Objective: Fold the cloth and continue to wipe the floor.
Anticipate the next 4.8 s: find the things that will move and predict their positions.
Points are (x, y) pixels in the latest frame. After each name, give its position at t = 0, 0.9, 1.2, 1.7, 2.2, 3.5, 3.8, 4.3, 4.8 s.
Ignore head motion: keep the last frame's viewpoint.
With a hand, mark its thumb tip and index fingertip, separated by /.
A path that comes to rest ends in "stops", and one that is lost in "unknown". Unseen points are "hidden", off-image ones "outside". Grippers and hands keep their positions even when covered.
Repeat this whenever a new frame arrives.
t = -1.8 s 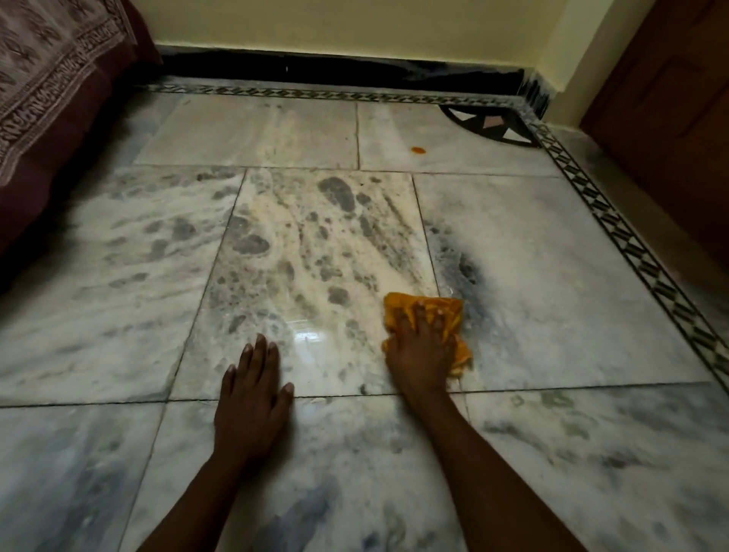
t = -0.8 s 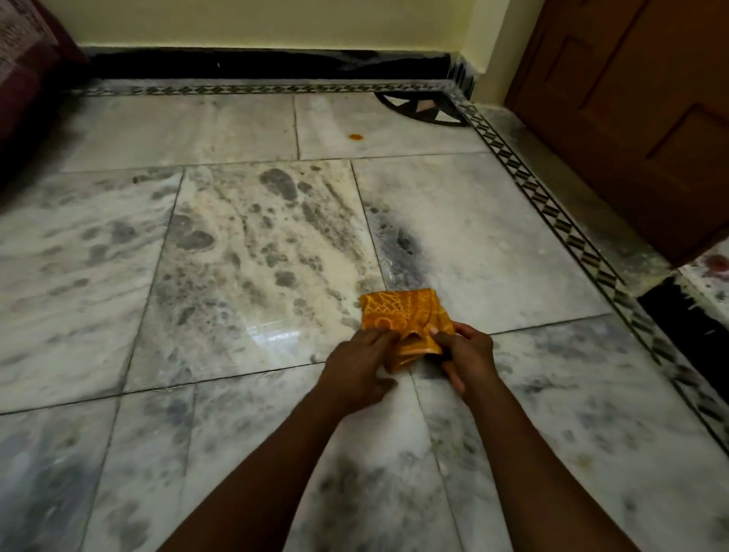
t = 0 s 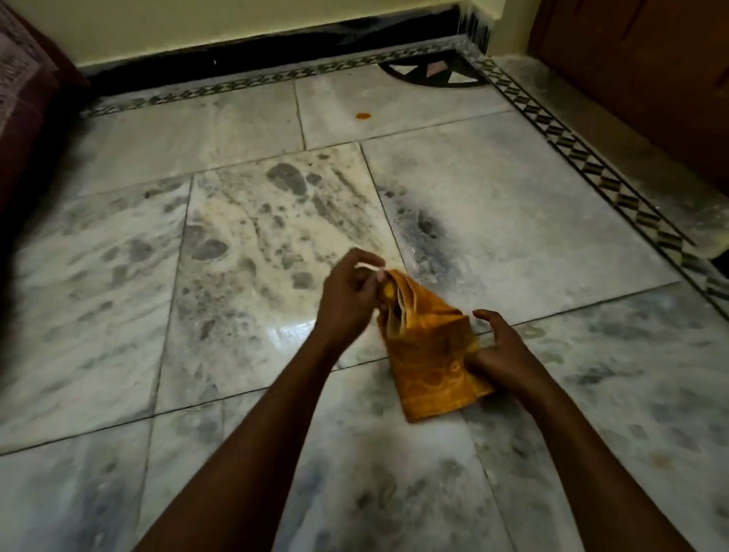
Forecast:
orange patterned cloth: (431, 347) (421, 322) (432, 326) (436, 296) (429, 295) (440, 228) (379, 186) (364, 174) (359, 155)
left hand: (379, 275)/(381, 268) (409, 318)/(386, 314) (385, 331)/(400, 279) (412, 282)/(408, 250) (346, 305)/(351, 302) (316, 192)/(308, 179) (304, 184)/(294, 175) (305, 182)/(295, 176) (300, 138)/(285, 134)
right hand: (464, 361)/(467, 314) (438, 318)/(460, 296) (454, 335)/(453, 293) (482, 287)/(465, 268) (399, 292)/(427, 266) (415, 237)/(437, 216) (358, 200)/(372, 177) (346, 183)/(356, 163) (341, 165)/(348, 145)

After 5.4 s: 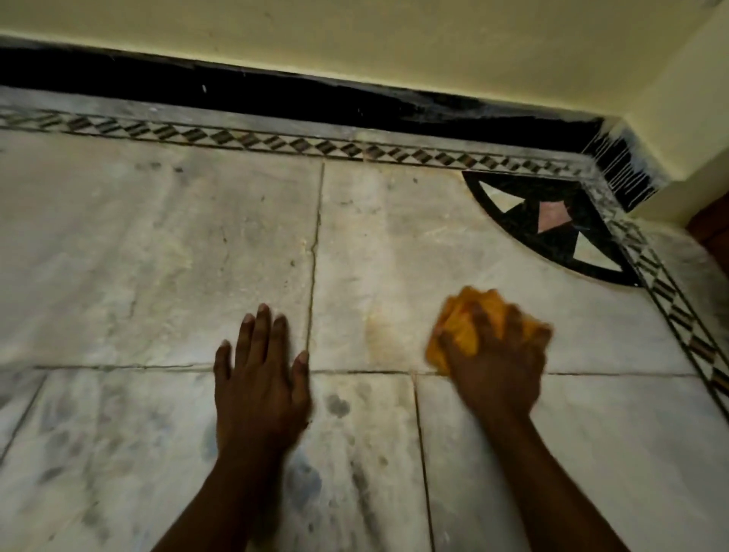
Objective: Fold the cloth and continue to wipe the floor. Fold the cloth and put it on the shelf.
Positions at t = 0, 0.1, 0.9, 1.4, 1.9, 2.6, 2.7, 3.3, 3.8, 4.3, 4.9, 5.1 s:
orange patterned cloth: (484, 330) (494, 294) (369, 311) (395, 352) (342, 282) (445, 347) (490, 335) (465, 339) (445, 370) (471, 460) hidden hidden
left hand: (301, 354)/(279, 317) (299, 355)/(275, 317) (297, 358)/(272, 319) (297, 356)/(271, 318) (300, 354)/(264, 315) (325, 379)/(269, 321) (326, 377)/(271, 318) (326, 378)/(271, 317) (321, 384)/(284, 328) outside/(283, 460) unknown
right hand: (443, 331)/(479, 302) (449, 271)/(491, 267) (337, 335)/(337, 293) (353, 373)/(364, 323) (309, 305)/(303, 274) (412, 358)/(417, 318) (446, 311)/(477, 288) (410, 318)/(442, 293) (379, 366)/(415, 324) (400, 457)/(433, 402) unknown

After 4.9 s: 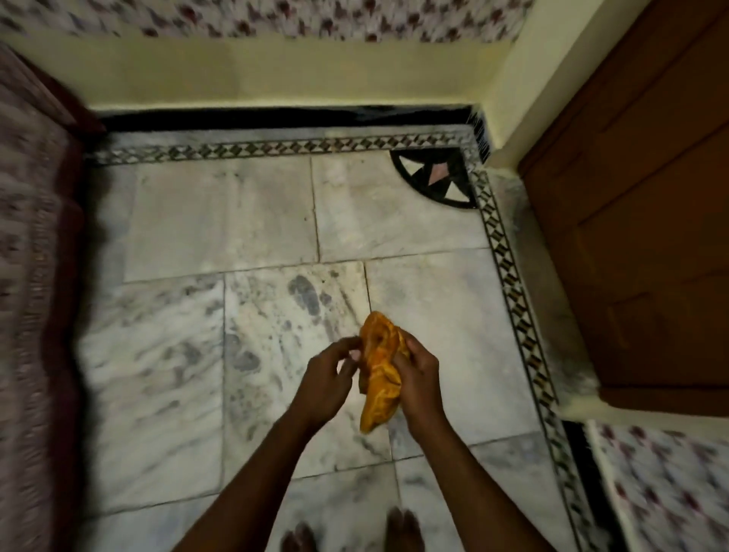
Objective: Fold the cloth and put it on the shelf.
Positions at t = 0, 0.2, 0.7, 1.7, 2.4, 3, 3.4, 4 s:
orange patterned cloth: (382, 369) (416, 443) hidden hidden hidden hidden hidden hidden
left hand: (358, 351)/(363, 340) (355, 378)/(349, 323) unknown
right hand: (390, 356)/(387, 332) (448, 408)/(410, 324) unknown

